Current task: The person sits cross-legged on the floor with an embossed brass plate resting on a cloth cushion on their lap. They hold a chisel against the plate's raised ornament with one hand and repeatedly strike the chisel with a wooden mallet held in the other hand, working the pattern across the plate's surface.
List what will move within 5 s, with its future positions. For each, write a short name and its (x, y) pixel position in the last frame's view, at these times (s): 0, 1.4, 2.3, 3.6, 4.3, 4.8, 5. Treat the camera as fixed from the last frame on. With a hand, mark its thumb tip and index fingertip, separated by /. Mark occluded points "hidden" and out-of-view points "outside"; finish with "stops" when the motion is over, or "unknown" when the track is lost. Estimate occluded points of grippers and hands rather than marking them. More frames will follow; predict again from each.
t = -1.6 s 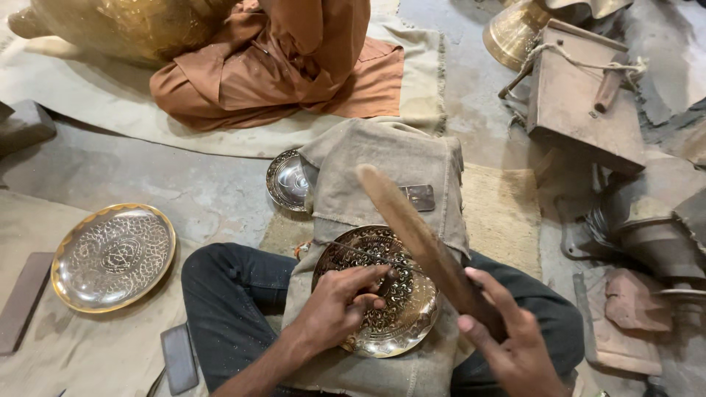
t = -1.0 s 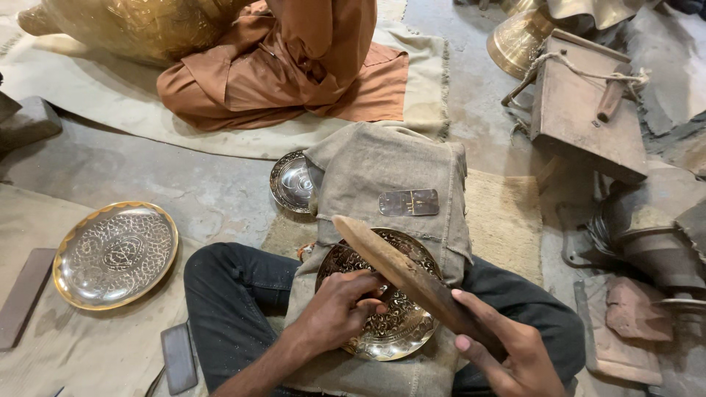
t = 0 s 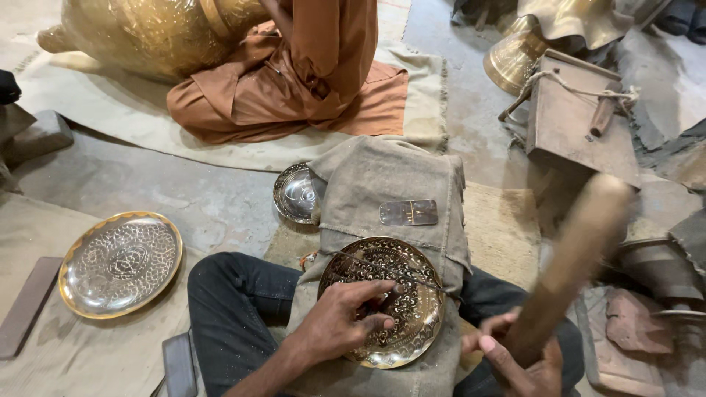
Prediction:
wooden mallet stick: (565, 270) (493, 262) (479, 281) (476, 281) (486, 265) (426, 269) (464, 227)
small metal chisel: (387, 298) (377, 282) (386, 282) (376, 283) (381, 287) (388, 293) (387, 291)
left hand: (394, 324)/(397, 285) (390, 311)/(389, 271) (391, 308)/(390, 268) (382, 304)/(382, 270) (389, 307)/(392, 281) (382, 305)/(395, 275) (379, 304)/(392, 276)
right hand: (492, 347)/(509, 318) (444, 333)/(453, 314) (439, 349)/(454, 331) (436, 347)/(452, 321) (461, 351)/(480, 321) (472, 351)/(477, 291) (485, 319)/(502, 260)

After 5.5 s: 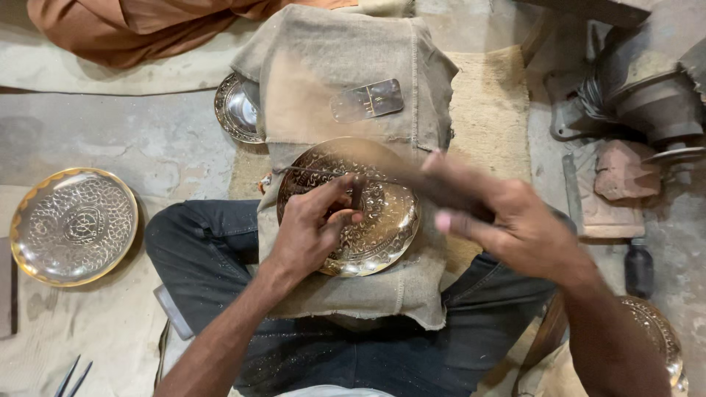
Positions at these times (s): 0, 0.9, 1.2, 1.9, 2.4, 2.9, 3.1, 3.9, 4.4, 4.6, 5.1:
wooden mallet stick: (386, 154) (430, 141) (383, 163) (397, 152) (392, 175) (411, 139) (402, 145) (402, 172) (409, 173) (407, 177) (407, 137)
left hand: (349, 208)/(359, 176) (348, 206)/(359, 178) (356, 211)/(362, 185) (361, 213)/(361, 176) (358, 205)/(368, 187) (345, 208)/(370, 177) (361, 206)/(372, 181) (366, 206)/(370, 182) (367, 207)/(373, 179) (365, 203)/(362, 190) (363, 201)/(385, 178)
right hand: (447, 225)/(431, 172) (453, 212)/(449, 156) (442, 217)/(431, 169) (456, 220)/(454, 169) (449, 235)/(439, 185) (464, 221)/(468, 166) (461, 224)/(461, 171) (455, 236)/(450, 186) (457, 240)/(457, 190) (450, 242)/(448, 192) (421, 222)/(440, 186)

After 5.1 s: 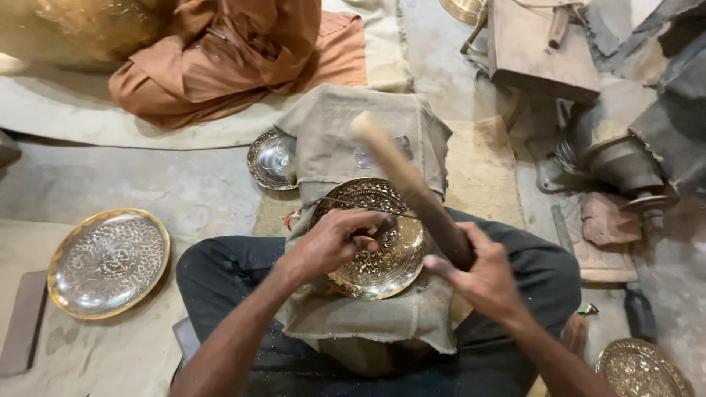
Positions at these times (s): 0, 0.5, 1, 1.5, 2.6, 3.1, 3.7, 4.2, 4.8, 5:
wooden mallet stick: (414, 190) (396, 156) (426, 207) (447, 174) (405, 222) (422, 197) (415, 208) (392, 211) (416, 170) (404, 194)
small metal chisel: (381, 228) (379, 230) (377, 245) (372, 244) (371, 244) (373, 245) (361, 242) stops
left hand: (377, 242)/(396, 223) (379, 244)/(386, 215) (376, 264)/(383, 228) (366, 263)/(372, 230) (366, 263)/(377, 234) (364, 264)/(373, 233) (358, 258)/(361, 227) (359, 255)/(362, 233) stops
right hand: (428, 262)/(443, 232) (428, 228)/(439, 199) (461, 271)/(477, 228) (466, 265)/(470, 221) (454, 277)/(451, 233) (460, 274)/(461, 230) (460, 260)/(461, 217) (450, 246)/(440, 205) (450, 246)/(449, 203) (448, 252)/(446, 208)

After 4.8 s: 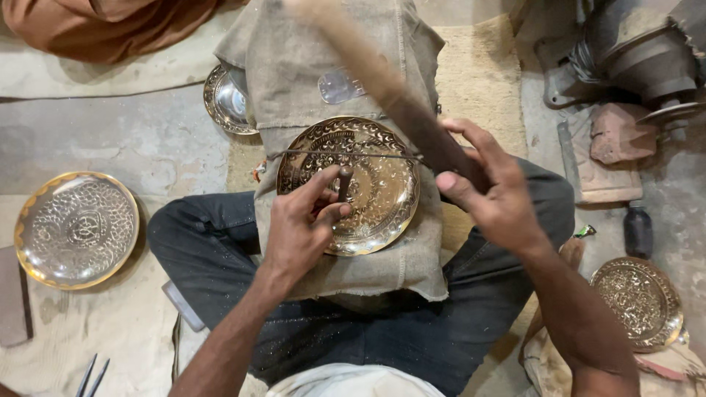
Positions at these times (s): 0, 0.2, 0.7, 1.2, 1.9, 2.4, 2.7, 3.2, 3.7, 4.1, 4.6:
wooden mallet stick: (392, 94) (381, 126) (383, 125) (384, 148) (408, 118) (386, 171) (397, 152) (393, 178) (420, 140) (368, 162) (375, 157)
left hand: (340, 206)/(342, 171) (339, 203)/(344, 170) (336, 206)/(345, 170) (338, 206)/(348, 176) (344, 211)/(353, 175) (350, 211)/(355, 183) (350, 210)/(357, 175) (349, 209)/(357, 189) (342, 205)/(351, 171) (347, 198)/(347, 181) (340, 194)/(351, 170)
right hand: (435, 186)/(434, 133) (435, 191)/(431, 139) (438, 209)/(427, 166) (444, 206)/(441, 159) (448, 220)/(442, 178) (445, 223)/(445, 175) (451, 222)/(450, 171) (454, 229)/(450, 185) (449, 220)/(461, 176) (432, 208)/(432, 160) (431, 216)/(432, 168)

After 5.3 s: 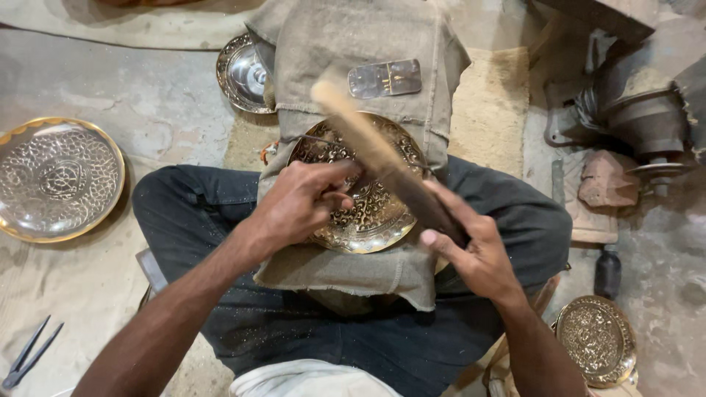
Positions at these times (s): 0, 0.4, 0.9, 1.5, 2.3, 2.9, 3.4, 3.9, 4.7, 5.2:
wooden mallet stick: (392, 165) (475, 149) (465, 136) (430, 156) (426, 117) (466, 100) (415, 135) (394, 146) (406, 159) (401, 144)
small metal chisel: (360, 183) (364, 182) (364, 182) (365, 184) (347, 171) (349, 172) (349, 175) (351, 179) (353, 171) (354, 170)
left hand: (348, 199)/(361, 178) (338, 191)/(367, 165) (349, 198)/(370, 167) (338, 201)/(370, 171) (345, 193)/(351, 154) (344, 186)/(356, 157) (339, 189)/(355, 158) (344, 195)/(359, 168) (347, 185)/(360, 154) (345, 184)/(358, 153)
right hand: (436, 229)/(447, 178) (437, 237)/(442, 190) (449, 235)/(470, 181) (442, 250)/(455, 199) (459, 198)/(477, 152) (455, 187)/(462, 162) (431, 221)/(432, 178) (430, 233)/(428, 184) (436, 211)/(446, 154) (447, 211)/(452, 164)

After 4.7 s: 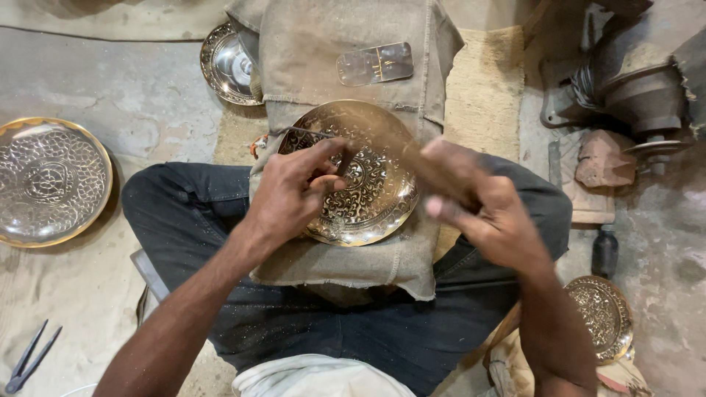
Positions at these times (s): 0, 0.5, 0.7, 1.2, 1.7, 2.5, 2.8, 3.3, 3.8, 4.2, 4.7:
wooden mallet stick: (397, 149) (392, 133) (389, 138) (402, 125) (413, 84) (430, 58) (422, 103) (437, 69) (435, 66) (402, 118) (384, 152)
left hand: (339, 177)/(350, 144) (337, 175)/(349, 143) (343, 179)/(352, 152) (343, 180)/(354, 146) (326, 169)/(343, 134) (330, 172)/(344, 143) stops
right hand: (430, 201)/(438, 141) (441, 199)/(445, 151) (441, 203)/(445, 153) (441, 199)/(452, 148) (454, 167)/(473, 110) (441, 171)/(456, 113) (433, 192)/(429, 140) (456, 177)/(467, 124) (455, 187)/(462, 138) (443, 194)/(452, 143) (434, 222)/(439, 175)

